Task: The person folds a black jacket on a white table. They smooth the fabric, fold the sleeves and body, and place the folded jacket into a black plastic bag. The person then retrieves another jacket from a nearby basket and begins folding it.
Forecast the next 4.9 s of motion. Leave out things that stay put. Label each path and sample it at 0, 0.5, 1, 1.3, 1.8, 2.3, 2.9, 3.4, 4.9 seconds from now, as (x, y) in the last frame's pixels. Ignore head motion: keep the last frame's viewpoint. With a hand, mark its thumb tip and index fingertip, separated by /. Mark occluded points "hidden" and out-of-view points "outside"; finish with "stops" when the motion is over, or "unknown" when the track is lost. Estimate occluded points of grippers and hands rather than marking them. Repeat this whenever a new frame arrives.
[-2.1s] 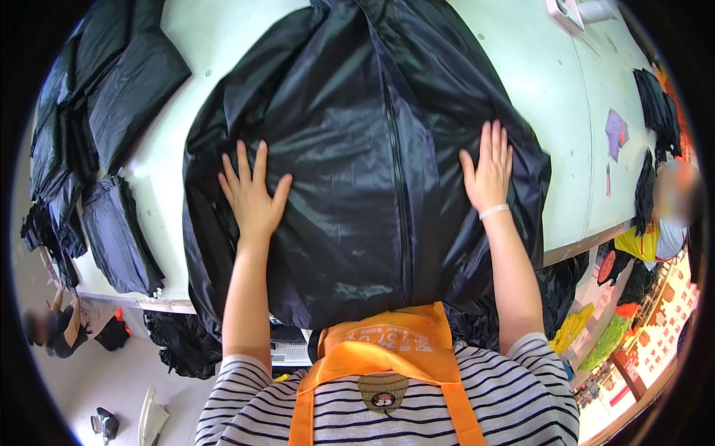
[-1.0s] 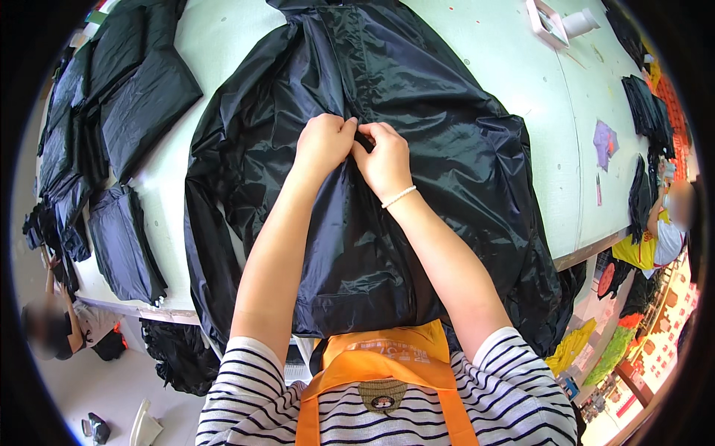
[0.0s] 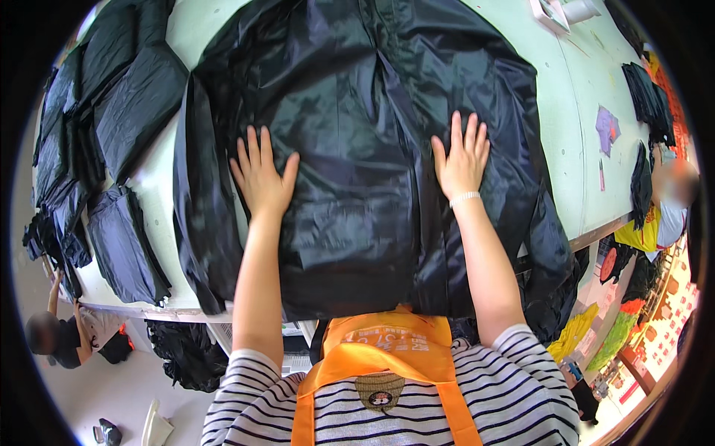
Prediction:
black jacket: (363, 156) (385, 141) (381, 137) (383, 143) (388, 170) (413, 223) (413, 214) (379, 175) (462, 393)
left hand: (294, 159)/(264, 131) (393, 162)/(363, 163) (383, 156)/(375, 171) (383, 159)/(378, 162) (354, 300)/(358, 314) (385, 312)/(389, 306) (399, 305)/(397, 297) (274, 332)/(255, 339) outside
right hand: (434, 141)/(457, 115) (407, 168)/(409, 161) (385, 174)/(392, 169) (386, 172)/(392, 168) (402, 230)/(415, 205) (432, 311)/(432, 303) (419, 328)/(412, 318) (508, 110)/(513, 96) (607, 308)/(622, 284)

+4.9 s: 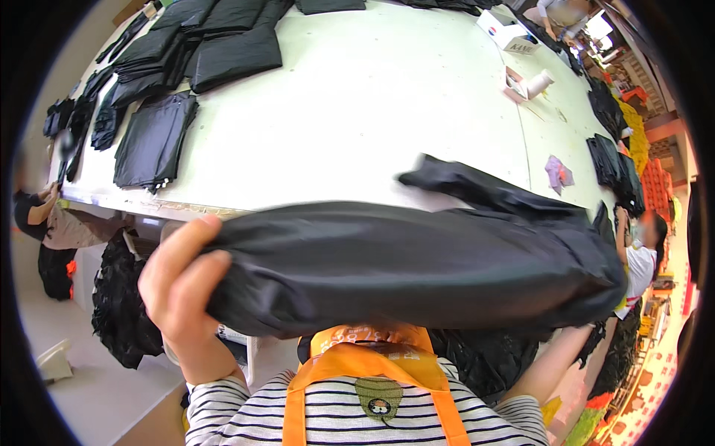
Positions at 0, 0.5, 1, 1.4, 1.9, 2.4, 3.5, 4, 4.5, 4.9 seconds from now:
black jacket: (413, 265) (400, 148) (379, 153) (355, 153) (375, 152) (363, 123) (339, 131) (352, 144) (358, 155) (357, 147)
left hand: (240, 280)/(216, 248) (255, 274)/(254, 256) (324, 174)/(300, 144) (162, 192)/(165, 192) (302, 59)/(284, 62) (276, 14)/(272, 20) (279, 155)/(260, 124) (293, 219)/(273, 215) (231, 246)/(227, 254) (225, 228)/(228, 234)
right hand: (565, 280)/(576, 258) outside (427, 161)/(436, 138) (438, 164)/(442, 146) (506, 131)/(504, 155) (546, 133)/(545, 129) (388, 121)/(397, 101) (420, 174)/(424, 149) unknown

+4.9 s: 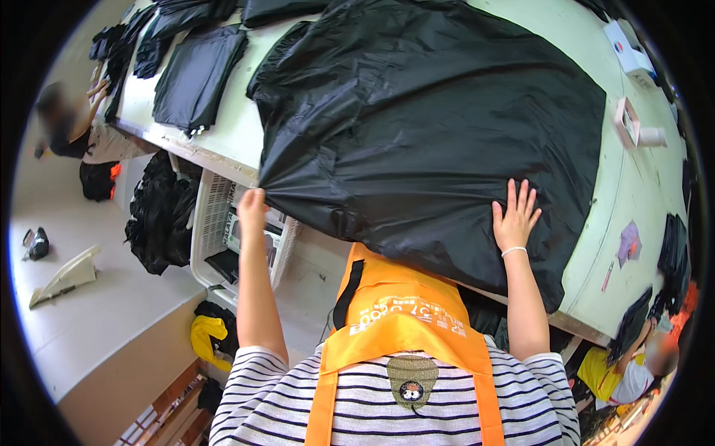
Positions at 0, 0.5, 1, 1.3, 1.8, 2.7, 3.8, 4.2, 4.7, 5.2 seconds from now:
black jacket: (430, 134) (460, 143) (472, 160) (459, 152) (443, 155) (456, 98) (436, 132) (452, 128) (487, 135) (492, 136)
left hand: (259, 188)/(262, 194) (311, 110)/(293, 85) (313, 101)/(295, 79) (273, 142)/(248, 130) (273, 206)/(281, 212) (276, 94)/(266, 93) (270, 134)/(259, 132) (268, 136)/(260, 131) (435, 149)/(445, 113) (426, 154)/(434, 106)
right hand: (495, 203)/(511, 180) (563, 273)/(563, 282) (539, 307)/(540, 316) (536, 309)/(542, 311) (518, 327)/(534, 317) (598, 225)/(590, 226) (365, 223)/(377, 188) (570, 202)/(570, 181) (574, 218)/(578, 223) (594, 211)/(589, 223)

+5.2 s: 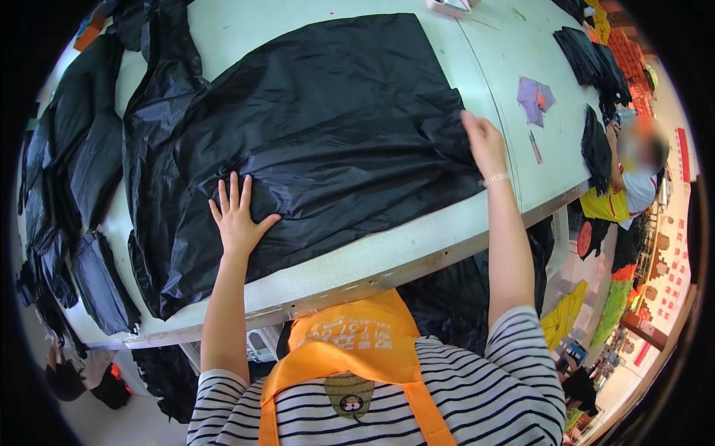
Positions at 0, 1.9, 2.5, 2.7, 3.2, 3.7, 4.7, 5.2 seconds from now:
black jacket: (307, 156) (275, 159) (254, 182) (289, 201) (288, 218) (217, 261) (174, 278) (161, 297)
left hand: (277, 215)/(247, 175) (159, 88)/(134, 95) (114, 261)/(99, 255) (192, 294)/(167, 280) (222, 302)/(200, 285) (236, 296)/(214, 281) (172, 280)/(125, 253) (136, 248)/(130, 231)
right hand: (464, 121)/(469, 133) (370, 36)/(355, 25) (473, 119)/(459, 107) (447, 194)/(439, 187) (438, 210)/(440, 200) (173, 276)/(166, 255) unknown

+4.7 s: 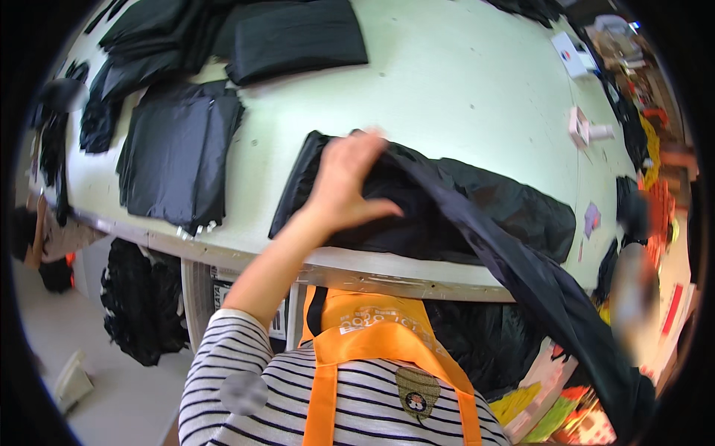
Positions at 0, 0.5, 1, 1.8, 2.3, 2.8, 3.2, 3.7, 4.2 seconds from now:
black jacket: (430, 206) (493, 218) (500, 215) (511, 216) (471, 213) (489, 208) (426, 197) (406, 193) (422, 201)
left hand: (388, 205)/(376, 142) (310, 143)/(328, 123) (397, 174)/(401, 144) (527, 264)/(533, 226) (529, 247)/(538, 219) (403, 136)/(398, 99) (285, 137)/(306, 125) (314, 144)/(318, 129) (346, 165)/(354, 144)

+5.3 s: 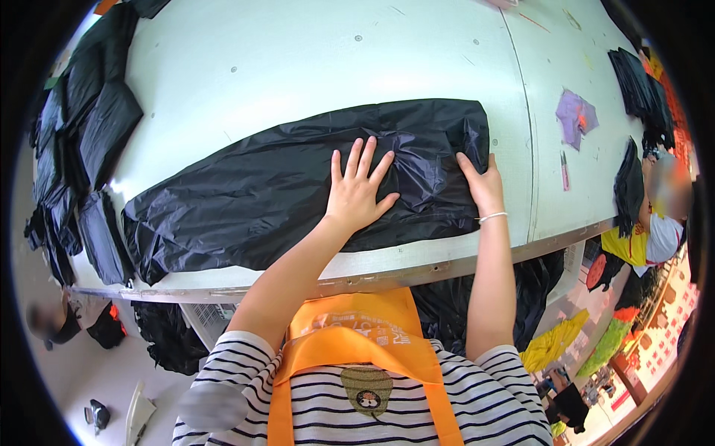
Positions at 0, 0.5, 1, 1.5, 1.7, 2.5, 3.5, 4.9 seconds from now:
black jacket: (313, 187) (253, 207) (231, 210) (233, 204) (233, 208) (205, 211) (208, 223) (201, 220)
folded black garment: (109, 132) (109, 132) (109, 132) (109, 132) (109, 132) (109, 132) (106, 152) (238, 208)
left hand: (394, 195)/(389, 154) (267, 174)/(307, 172) (266, 175)/(282, 184) (256, 177)/(279, 178) (256, 176)/(263, 175) (268, 220)/(251, 180) (278, 221)/(265, 179) (153, 272)/(153, 279)
right hand: (457, 157)/(479, 151) (324, 202)/(358, 145) (302, 186)/(308, 155) (323, 164)/(330, 131) (301, 154)/(296, 123) (281, 204)/(273, 177) (117, 129)/(123, 125) (277, 212)/(263, 177)

